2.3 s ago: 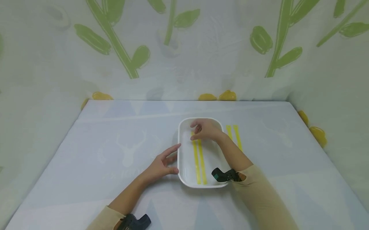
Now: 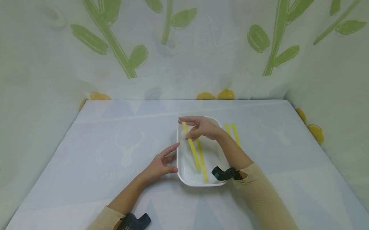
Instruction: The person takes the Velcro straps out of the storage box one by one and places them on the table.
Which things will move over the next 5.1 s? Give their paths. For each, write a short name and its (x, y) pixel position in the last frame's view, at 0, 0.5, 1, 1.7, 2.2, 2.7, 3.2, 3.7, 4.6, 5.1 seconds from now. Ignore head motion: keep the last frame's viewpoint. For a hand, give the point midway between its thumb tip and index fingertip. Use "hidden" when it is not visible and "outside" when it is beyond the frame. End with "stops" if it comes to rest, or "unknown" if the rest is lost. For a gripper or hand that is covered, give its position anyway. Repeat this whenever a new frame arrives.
yellow Velcro strap: (192, 147) (191, 142) (201, 134) (225, 128) (243, 128) (256, 137) (254, 143) (249, 146) stops
right hand: (181, 129) (182, 125) (194, 117) (219, 111) (241, 112) (254, 125) (251, 131) (245, 132) (243, 138) (243, 139)

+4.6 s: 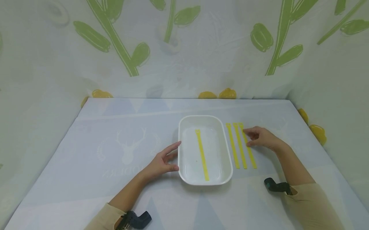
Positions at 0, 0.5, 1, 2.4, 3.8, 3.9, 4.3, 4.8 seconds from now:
right hand: (245, 138) (245, 139) (242, 134) (210, 122) (195, 136) (194, 136) (189, 137) (188, 139)

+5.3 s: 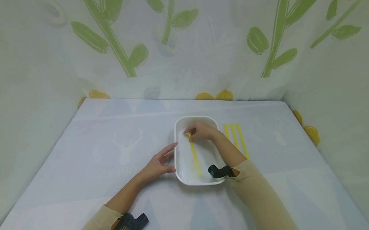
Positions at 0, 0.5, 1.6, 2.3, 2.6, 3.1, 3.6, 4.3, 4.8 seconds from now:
yellow Velcro strap: (194, 155) (196, 149) (193, 130) (201, 125) (209, 122) (226, 125) (241, 131) (255, 143) (254, 145)
right hand: (186, 138) (183, 131) (184, 120) (194, 113) (204, 110) (222, 113) (237, 122) (252, 135) (250, 137)

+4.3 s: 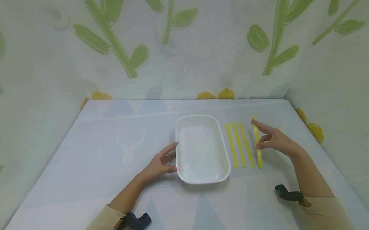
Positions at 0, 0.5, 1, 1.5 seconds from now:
right hand: (253, 134) (252, 136) (251, 137) (251, 141)

